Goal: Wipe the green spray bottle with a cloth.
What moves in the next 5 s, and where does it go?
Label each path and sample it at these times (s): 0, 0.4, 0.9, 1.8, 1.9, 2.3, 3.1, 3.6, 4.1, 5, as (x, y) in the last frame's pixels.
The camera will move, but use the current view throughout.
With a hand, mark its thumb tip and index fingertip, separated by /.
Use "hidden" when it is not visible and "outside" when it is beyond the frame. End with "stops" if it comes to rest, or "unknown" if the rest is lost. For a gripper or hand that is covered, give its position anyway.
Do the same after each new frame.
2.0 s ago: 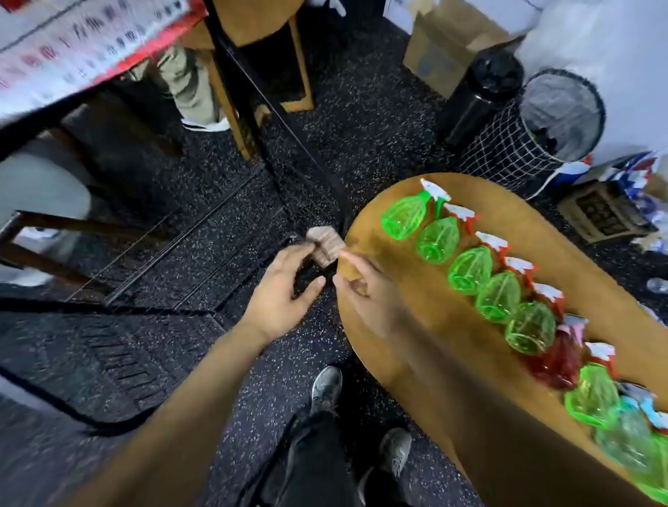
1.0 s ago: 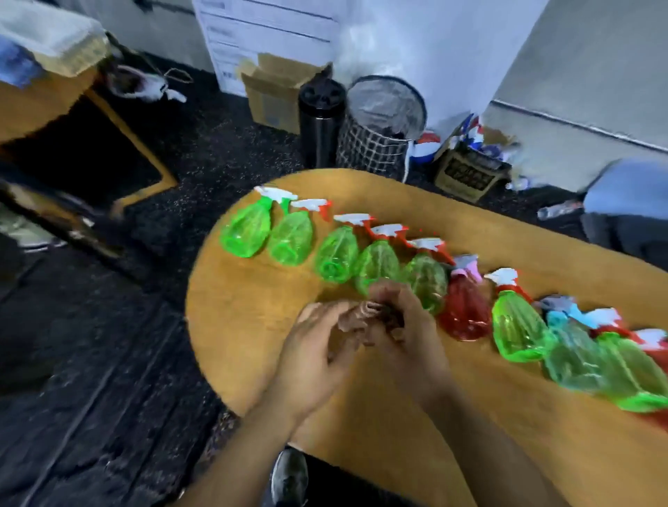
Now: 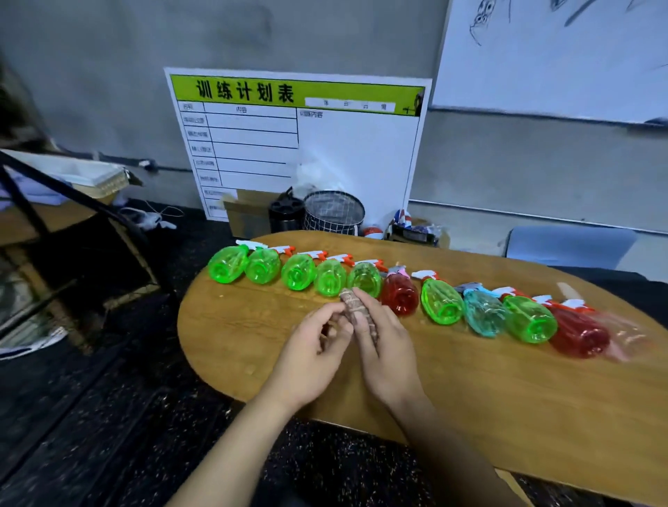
brown checked cloth: (357, 312) (293, 285) (274, 273) (373, 341) (404, 356) (439, 357) (408, 336) (389, 333) (382, 356) (392, 337)
green spray bottle with green trigger: (231, 261) (231, 261) (232, 262) (342, 311) (372, 326) (409, 348) (385, 341) (372, 349) (382, 354) (378, 359)
left hand: (349, 326)/(356, 313) (261, 294)/(256, 275) (242, 276)/(221, 247) (362, 357)/(319, 307) (390, 374)/(350, 318) (412, 378)/(395, 337) (385, 347)/(372, 322) (374, 355)/(362, 331) (358, 355)/(367, 332) (363, 353)/(368, 334)
right hand: (358, 313)/(352, 289) (294, 277)/(293, 264) (276, 267)/(274, 257) (385, 323)/(378, 309) (417, 336)/(406, 322) (449, 360)/(439, 326) (419, 343)/(412, 320) (393, 339)/(393, 316) (377, 372)/(374, 350) (392, 347)/(388, 325)

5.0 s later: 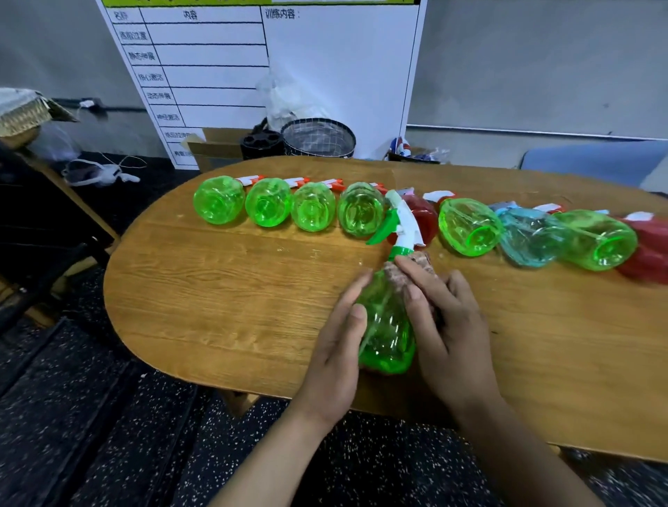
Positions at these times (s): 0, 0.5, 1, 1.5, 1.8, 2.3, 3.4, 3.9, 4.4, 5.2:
brown checked cloth: (411, 274) (413, 279) (427, 282) (381, 327) (412, 284) (425, 282) (423, 276) (403, 309) (386, 326) (428, 276)
green spray bottle with green trigger: (388, 308) (389, 317) (395, 305) (382, 296) (388, 312) (396, 318) (398, 308) (391, 299) (383, 295) (397, 320)
left hand: (367, 303)/(371, 275) (365, 304)/(376, 275) (393, 319)/(381, 271) (360, 299)/(371, 266) (371, 300)/(379, 267) (380, 310)/(386, 277) (383, 303)/(381, 264) (366, 299)/(379, 265) (354, 296)/(369, 263) (372, 301)/(386, 273)
right hand: (413, 289)/(403, 256) (412, 297)/(400, 267) (444, 274)/(435, 246) (380, 350)/(366, 318) (414, 302)/(403, 267) (425, 297)/(415, 263) (436, 280)/(427, 254) (397, 331)/(389, 294) (377, 350)/(365, 315) (426, 291)/(413, 259)

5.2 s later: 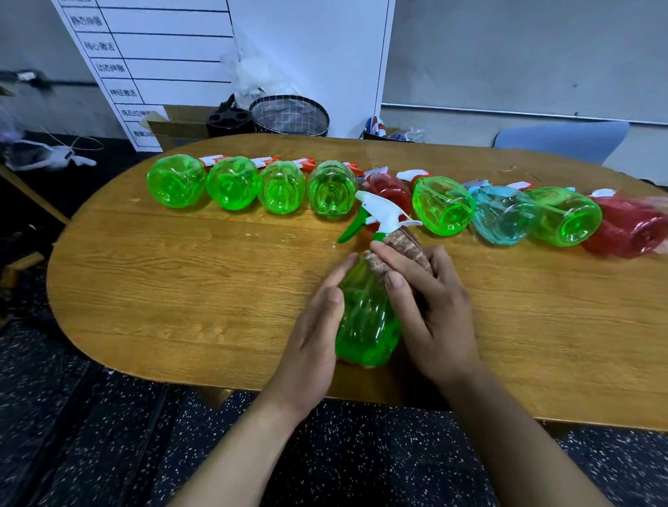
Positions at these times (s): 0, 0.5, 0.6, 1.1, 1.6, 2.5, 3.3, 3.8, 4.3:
brown checked cloth: (399, 256) (391, 263) (391, 257) (392, 261) (368, 293) (360, 296) (402, 259) (385, 278) (352, 316)
green spray bottle with green trigger: (368, 303) (362, 287) (363, 289) (362, 294) (357, 282) (359, 282) (363, 292) (360, 290) (355, 279)
left hand: (341, 285)/(357, 255) (353, 290)/(346, 243) (349, 286)/(347, 244) (346, 286)/(352, 249) (332, 281)/(346, 247) (334, 288)/(344, 249) (363, 299)/(351, 250) (342, 284)/(347, 247) (335, 285)/(344, 245)
right hand: (397, 273)/(383, 239) (413, 259)/(395, 236) (405, 263)/(390, 236) (391, 278)/(382, 243) (360, 312)/(351, 275) (354, 315)/(342, 287) (411, 264)/(398, 237) (386, 296)/(371, 266) (353, 333)/(337, 305)

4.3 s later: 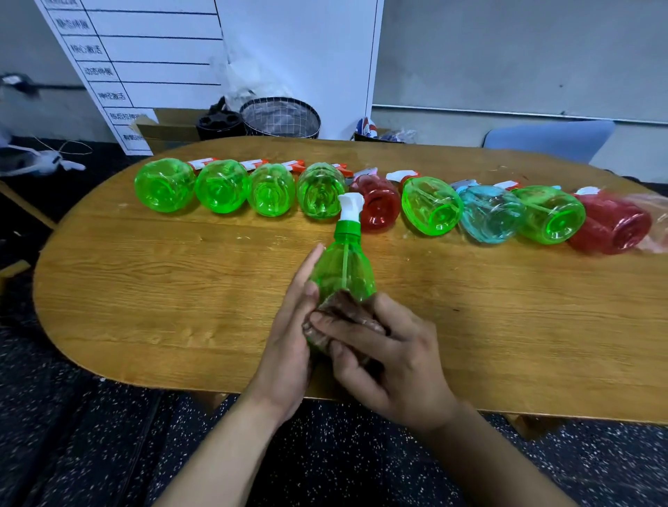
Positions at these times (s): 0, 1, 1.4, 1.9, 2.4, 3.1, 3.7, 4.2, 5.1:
brown checked cloth: (340, 318) (378, 275) (377, 283) (402, 280) (356, 286) (345, 314) (346, 315) (354, 300) (388, 255)
green spray bottle with green trigger: (343, 280) (348, 297) (340, 287) (348, 286) (339, 284) (346, 283) (347, 283) (338, 283) (350, 291)
left hand: (323, 287)/(332, 247) (332, 288)/(338, 253) (325, 280)/(328, 244) (339, 291)/(328, 242) (323, 281)/(329, 244) (324, 285)/(333, 246) (328, 288)/(336, 249) (319, 283)/(328, 247) (341, 294)/(336, 251)
right hand: (341, 335)/(325, 307) (373, 295)/(360, 265) (372, 300)/(360, 272) (415, 262)/(410, 245) (356, 308)/(339, 279) (349, 329)/(326, 311) (353, 328)/(327, 316) (359, 319)/(337, 299) (389, 268)/(381, 229)

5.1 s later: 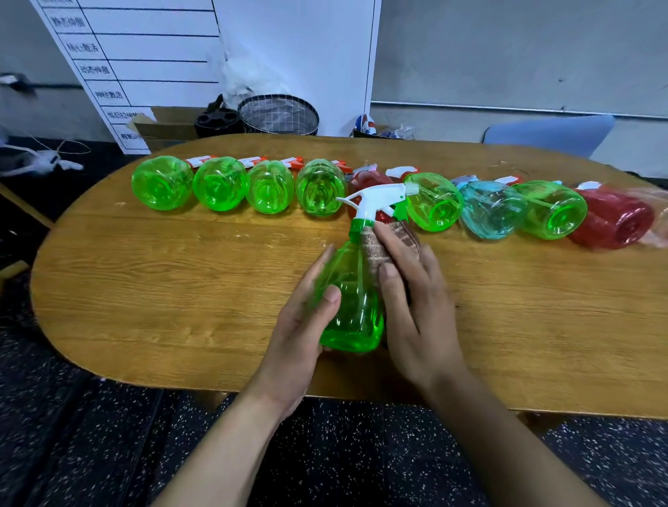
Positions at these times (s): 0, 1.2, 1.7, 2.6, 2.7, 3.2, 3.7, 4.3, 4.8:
brown checked cloth: (388, 251) (409, 259) (355, 309) (385, 259) (377, 273) (391, 262) (389, 282) (349, 313) (409, 265)
green spray bottle with green trigger: (351, 287) (353, 294) (337, 277) (353, 295) (350, 295) (347, 291) (344, 285) (339, 275) (357, 287)
left hand: (341, 291)/(336, 248) (347, 290)/(341, 246) (326, 278)/(324, 237) (338, 291)/(343, 249) (338, 291)/(341, 250) (338, 289)/(344, 246) (331, 284)/(336, 242) (324, 273)/(324, 238) (354, 293)/(337, 241)
right hand: (389, 264)/(381, 225) (394, 273)/(397, 235) (349, 330)/(336, 299) (385, 271)/(367, 245) (373, 291)/(353, 268) (383, 276)/(371, 246) (381, 302)/(366, 274) (353, 333)/(332, 309) (411, 268)/(402, 239)

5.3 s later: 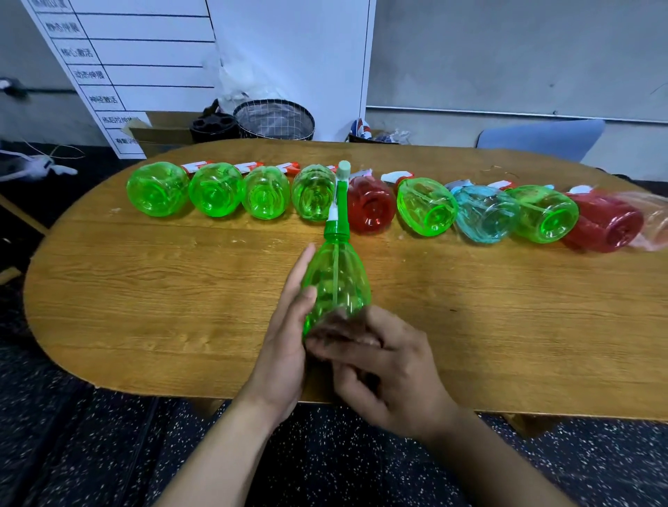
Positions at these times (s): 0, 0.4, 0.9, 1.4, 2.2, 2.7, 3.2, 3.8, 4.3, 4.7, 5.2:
brown checked cloth: (340, 330) (390, 263) (363, 300) (346, 335) (346, 332) (386, 300) (388, 264) (396, 270) (355, 332) (387, 267) (395, 280)
green spray bottle with green trigger: (335, 280) (349, 298) (339, 286) (339, 283) (340, 284) (345, 290) (351, 297) (344, 292) (342, 286) (343, 295) (350, 299)
left hand: (322, 287)/(323, 242) (340, 296)/(341, 251) (333, 290)/(330, 246) (326, 288)/(328, 244) (328, 288)/(329, 246) (355, 299)/(332, 246) (340, 294)/(337, 251) (333, 295)/(336, 252) (328, 290)/(328, 249) (332, 295)/(339, 254) (343, 297)/(344, 255)
right hand: (341, 351)/(316, 334) (385, 271)/(373, 243) (365, 317)/(341, 297) (348, 356)/(319, 341) (350, 356)/(323, 341) (399, 285)/(386, 260) (392, 267)/(379, 236) (387, 285)/(377, 258) (356, 352)/(329, 336) (376, 286)/(361, 258) (400, 272)/(389, 240)

